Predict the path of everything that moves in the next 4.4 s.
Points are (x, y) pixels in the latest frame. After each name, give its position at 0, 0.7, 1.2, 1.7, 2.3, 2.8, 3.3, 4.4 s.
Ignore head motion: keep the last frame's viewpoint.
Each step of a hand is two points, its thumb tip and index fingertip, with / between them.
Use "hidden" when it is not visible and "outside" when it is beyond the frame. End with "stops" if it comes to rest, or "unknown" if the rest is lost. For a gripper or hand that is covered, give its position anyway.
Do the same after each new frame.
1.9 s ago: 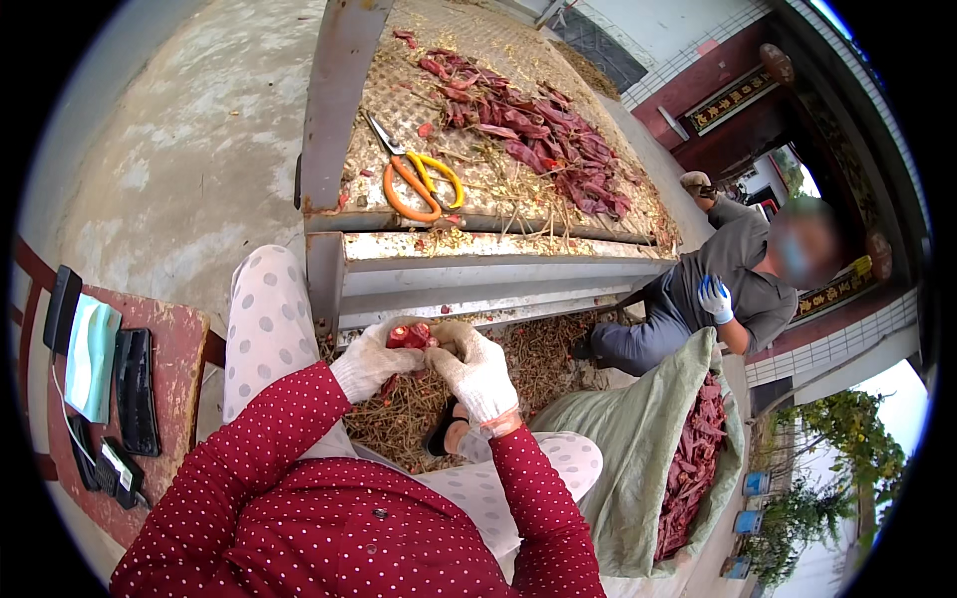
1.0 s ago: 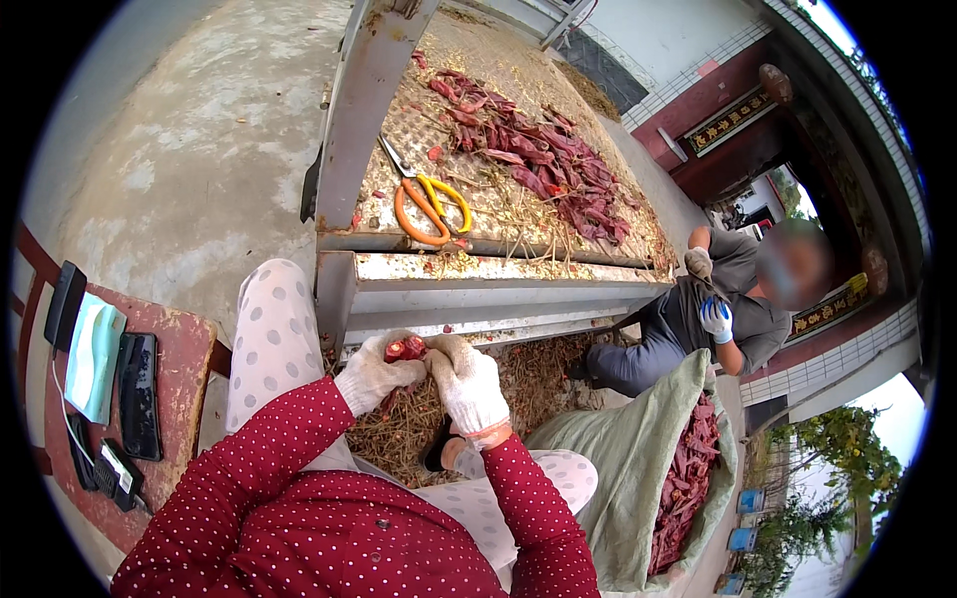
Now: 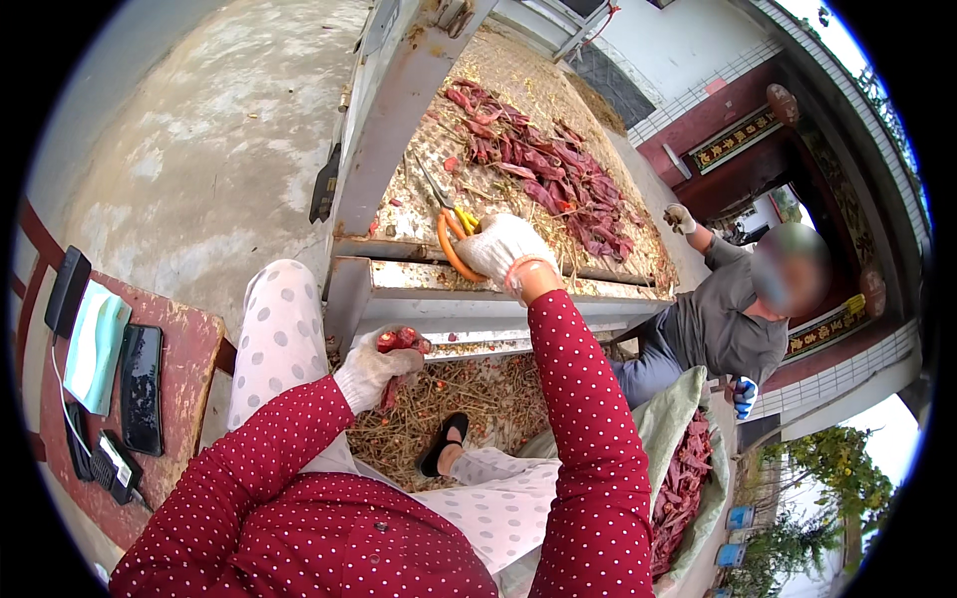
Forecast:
scissors with orange and yellow handles: (450, 220) (461, 400) (457, 403) (463, 406) (432, 191) (404, 189) stops
bunch of dried red chilies: (396, 348) (396, 352) (394, 357) (399, 358) (406, 376) stops
left hand: (416, 359)/(416, 344) (417, 363)/(414, 345) (413, 366)/(414, 352) (416, 368)/(415, 358) (415, 385)/(415, 373) (416, 387)/(415, 375) (421, 390)/(418, 379) (415, 381)/(422, 370)
right hand: (460, 236)/(481, 246) (449, 417)/(481, 394) (444, 420)/(475, 411) (453, 425)/(477, 412) (416, 185)/(446, 203) (476, 196)/(490, 197) (532, 240)/(551, 234) (476, 336)/(485, 316)

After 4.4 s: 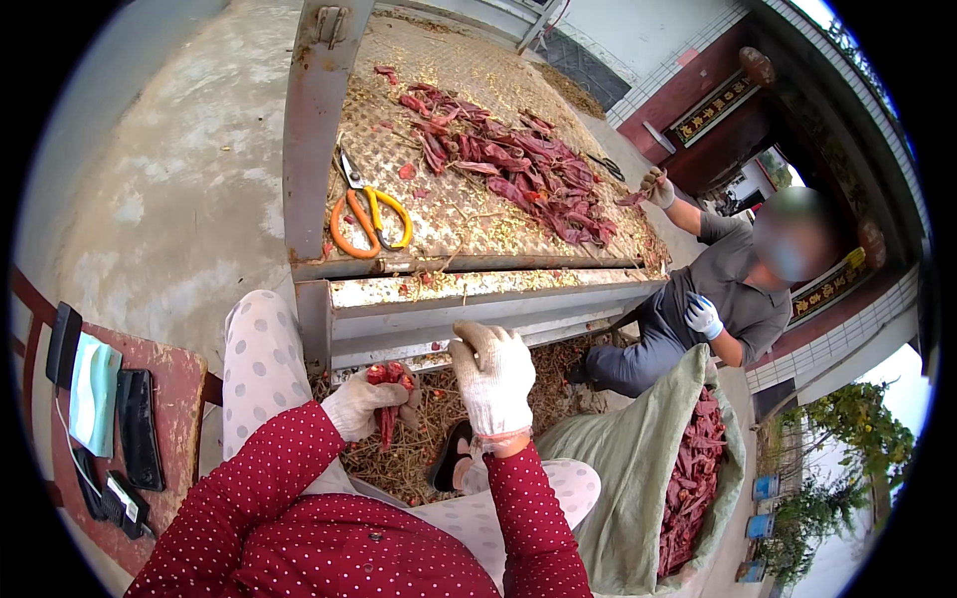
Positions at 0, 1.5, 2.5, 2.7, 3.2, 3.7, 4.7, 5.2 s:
bunch of dried red chilies: (389, 389) (390, 389) (389, 387) (383, 383) (387, 386) (385, 384) (381, 382) (375, 371)
dried red chili: hidden hidden (513, 227) (441, 331) (401, 391) hidden hidden hidden
dried red chili: hidden hidden hidden hidden hidden (524, 188) (400, 378) hidden
left hand: (401, 395)/(408, 384) (400, 398)/(410, 368) (397, 387)/(413, 366) (386, 382)/(404, 362) (392, 390)/(405, 373) (391, 384)/(402, 365) (385, 375)/(401, 369) (380, 365)/(398, 361)
right hand: (453, 345)/(460, 324) (449, 311)/(455, 300) (546, 236)/(542, 220) (465, 352)/(469, 328) (408, 420)/(412, 392) (525, 195)/(534, 182) (405, 394)/(408, 363) (370, 401)/(398, 355)

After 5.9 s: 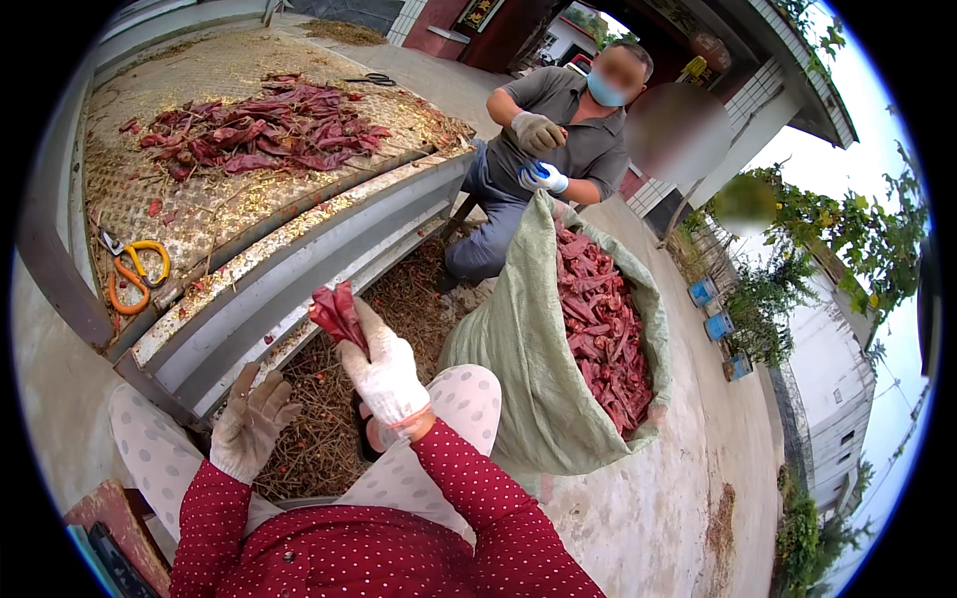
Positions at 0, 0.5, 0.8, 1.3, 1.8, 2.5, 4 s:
slender dried red chili: hidden hidden hidden (205, 148) (277, 271) (271, 396) (263, 396)
left hand: (235, 404)/(254, 367) (309, 432)/(306, 400) (324, 445)/(317, 415) (317, 446)/(311, 418) (298, 421)/(308, 388) (259, 393)/(271, 385) (272, 410)/(275, 396)
right hand: (350, 344)/(361, 296) (624, 296)/(635, 295) (393, 185)/(400, 165) (208, 156)/(216, 151) (304, 231)/(293, 224) (282, 374)/(265, 365) (267, 397)/(257, 377)

